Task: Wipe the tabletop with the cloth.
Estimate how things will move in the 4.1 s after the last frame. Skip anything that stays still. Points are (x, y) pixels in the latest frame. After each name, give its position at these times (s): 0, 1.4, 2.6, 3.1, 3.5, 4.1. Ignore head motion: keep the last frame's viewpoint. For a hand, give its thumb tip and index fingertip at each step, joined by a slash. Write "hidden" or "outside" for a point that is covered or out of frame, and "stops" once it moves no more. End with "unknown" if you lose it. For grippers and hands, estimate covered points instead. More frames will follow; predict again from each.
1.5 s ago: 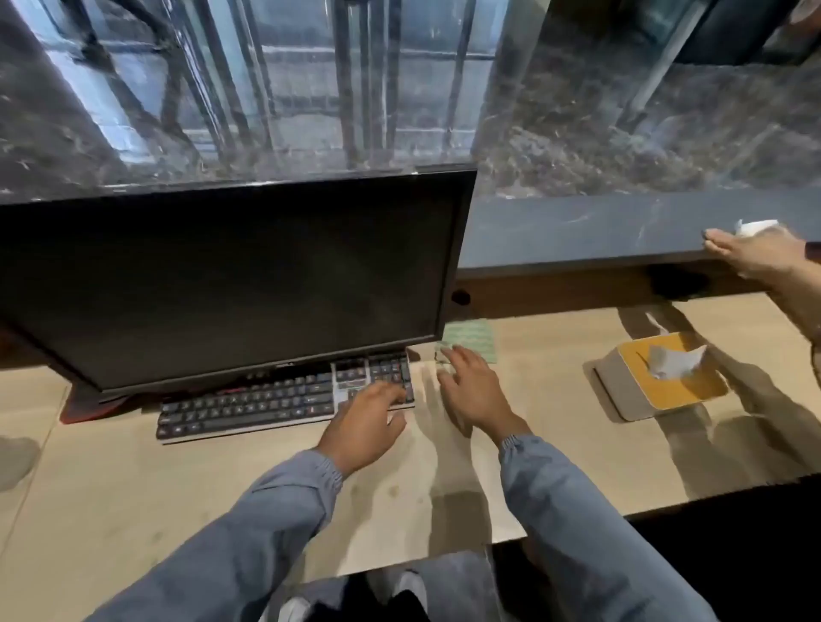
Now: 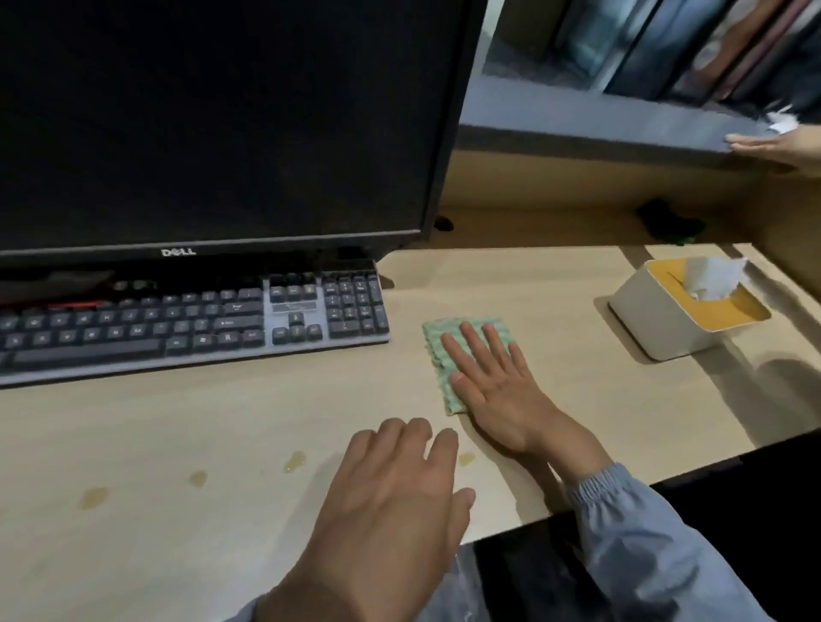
green striped cloth: (472, 363) (470, 460) (449, 471) (458, 454) (434, 328) (434, 311)
left hand: (458, 498)/(433, 465) (387, 510)/(375, 515) (383, 507)/(372, 517) (382, 509)/(373, 516) (383, 512)/(380, 519) (385, 513)/(381, 517)
right hand: (458, 372)/(449, 331) (441, 475)/(430, 418) (421, 489)/(409, 430) (430, 469)/(419, 413) (407, 336)/(402, 302) (410, 319)/(405, 288)

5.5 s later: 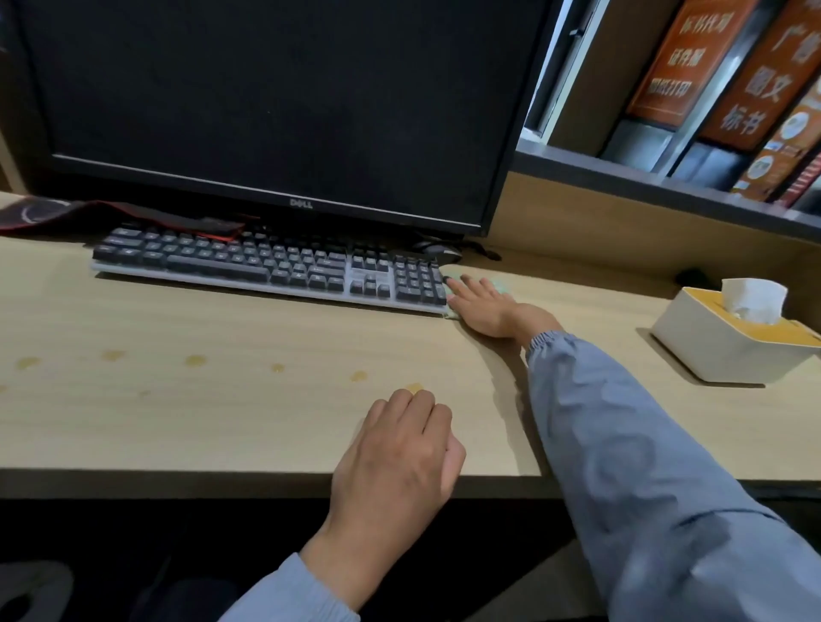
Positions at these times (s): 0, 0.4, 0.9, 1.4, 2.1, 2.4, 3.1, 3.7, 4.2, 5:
green striped cloth: (472, 298) (490, 350) (482, 402) (452, 377) (435, 343) (438, 400) (418, 416) (393, 401) (379, 388) (361, 407)
left hand: (435, 423)/(430, 442) (398, 440)/(394, 450) (347, 424)/(346, 430) (349, 426)/(344, 431) (342, 432)/(344, 430) (333, 436)/(338, 436) (298, 426)/(304, 425) (291, 434)/(292, 424) (283, 441)/(280, 419) (227, 451)/(228, 427)
right hand: (451, 297)/(450, 280) (467, 353)/(458, 322) (453, 406)/(446, 362) (417, 379)/(416, 341) (400, 344)/(402, 312) (406, 407)/(402, 360) (384, 431)/(383, 376) (354, 413)/(355, 362) (342, 398)/(344, 349) (316, 415)/(325, 361)

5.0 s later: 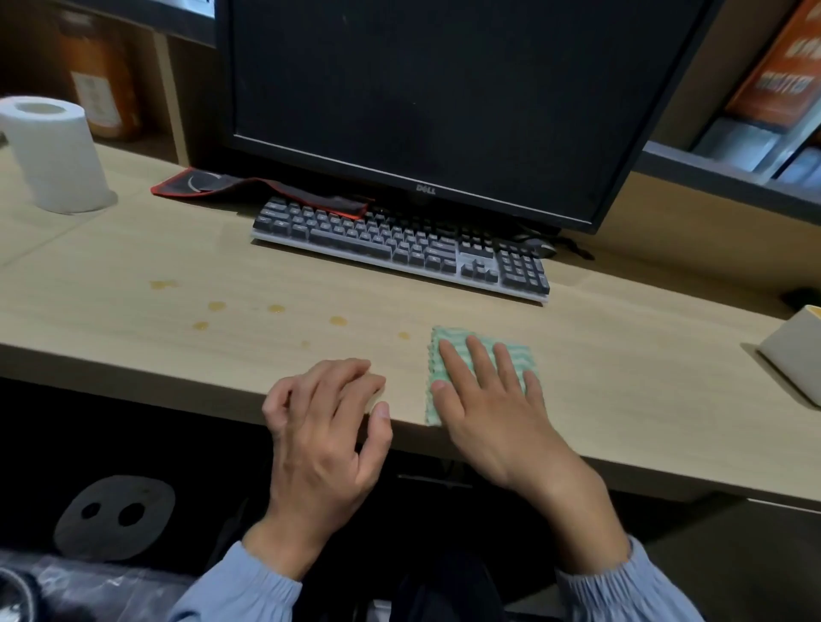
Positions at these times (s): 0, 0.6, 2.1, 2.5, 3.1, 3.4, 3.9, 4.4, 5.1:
green striped cloth: (482, 378) (468, 369) (417, 346) (401, 302) (378, 299) (366, 343) (348, 348) (347, 342) (324, 324)
left hand: (377, 399)/(372, 379) (370, 402)/(367, 372) (297, 409)/(299, 372) (269, 407)/(278, 363) (263, 406)/(271, 358) (249, 407)/(260, 363) (254, 399)/(261, 358) (246, 397)/(250, 355) (186, 392)/(189, 340)
right hand: (444, 380)/(448, 333) (427, 370)/(435, 325) (378, 344)/(389, 305) (362, 297)/(374, 271) (338, 299)/(350, 271) (319, 345)/(336, 303) (299, 357)/(312, 309) (302, 345)/(317, 299) (277, 325)/(296, 285)

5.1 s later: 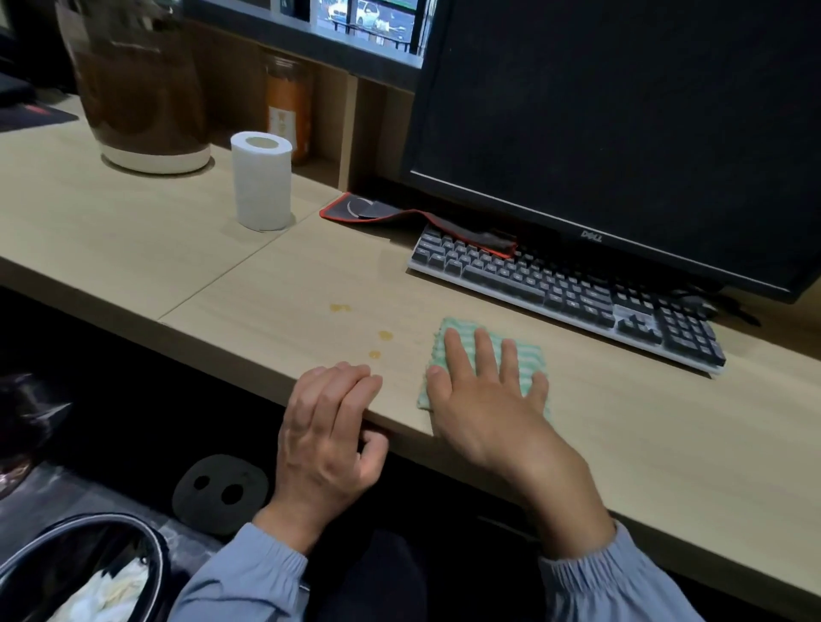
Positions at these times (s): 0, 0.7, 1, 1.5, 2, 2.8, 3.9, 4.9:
green striped cloth: (486, 369) (459, 320) (453, 372) (439, 365) (424, 356) (399, 299) (360, 293) (354, 325)
left hand: (353, 416)/(365, 368) (349, 418)/(367, 367) (351, 413)/(367, 370) (345, 411)/(354, 372) (304, 400)/(316, 355) (281, 393)/(302, 344) (238, 372)/(245, 315) (238, 368)/(247, 309)
right hand: (443, 364)/(456, 324) (421, 314)/(431, 287) (405, 373)/(414, 326) (391, 365)/(403, 320) (376, 357)/(388, 314) (359, 292)/(373, 266) (316, 290)/(333, 261) (317, 339)/(313, 296)

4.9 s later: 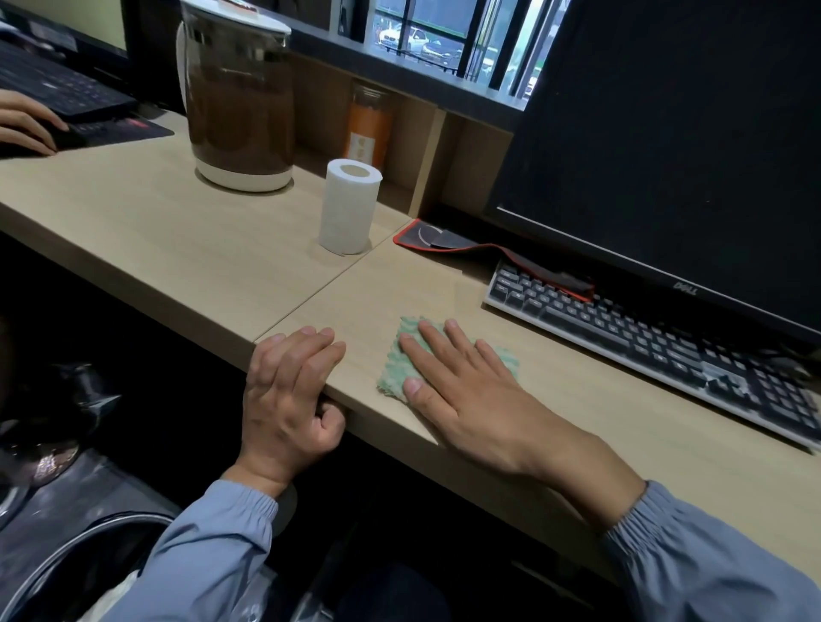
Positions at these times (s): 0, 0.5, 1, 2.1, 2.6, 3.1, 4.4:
green striped cloth: (446, 365) (428, 359) (407, 324) (402, 268) (380, 305) (359, 320) (519, 449)
left hand: (319, 394)/(334, 336) (319, 394)/(335, 336) (325, 388)/(336, 335) (320, 393)/(336, 336) (302, 393)/(321, 344) (243, 406)/(238, 343) (387, 448)/(408, 419)
right hand: (412, 377)/(403, 330) (388, 380)/(393, 325) (367, 334)/(377, 292) (362, 264)/(382, 243) (337, 307)/(354, 273) (307, 322)/(334, 285) (480, 495)/(480, 411)

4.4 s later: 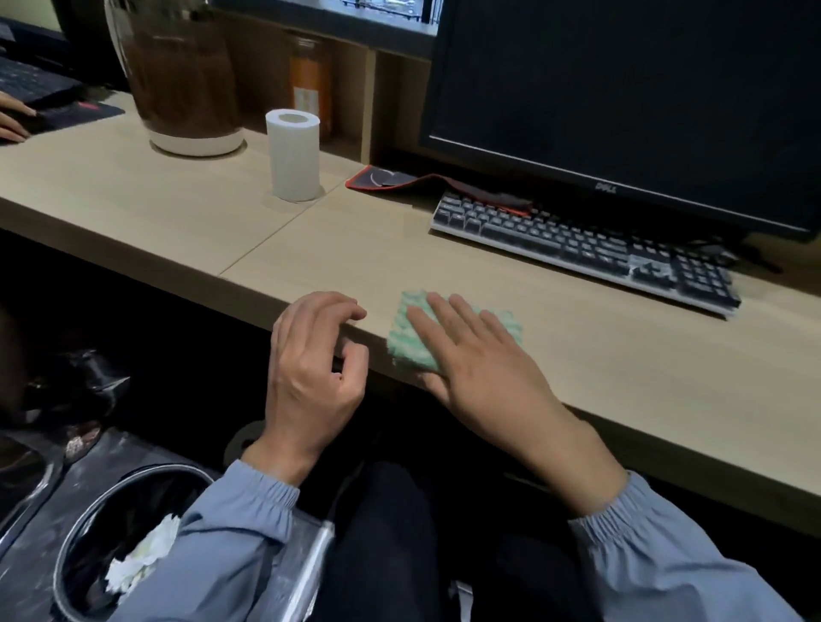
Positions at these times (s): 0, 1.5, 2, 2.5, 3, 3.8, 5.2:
green striped cloth: (453, 333) (788, 454) outside outside outside outside (788, 292)
left hand: (337, 341)/(352, 316) (689, 418)/(685, 398) (775, 444)/(745, 423) (789, 439)/(741, 420) (794, 415)/(734, 388) (779, 414)/(729, 384) (784, 413)/(729, 383)
right hand: (423, 373)/(419, 309) (711, 486)/(721, 395) (777, 515)/(786, 423) (806, 525)/outside outside outside (761, 287)/(762, 275)

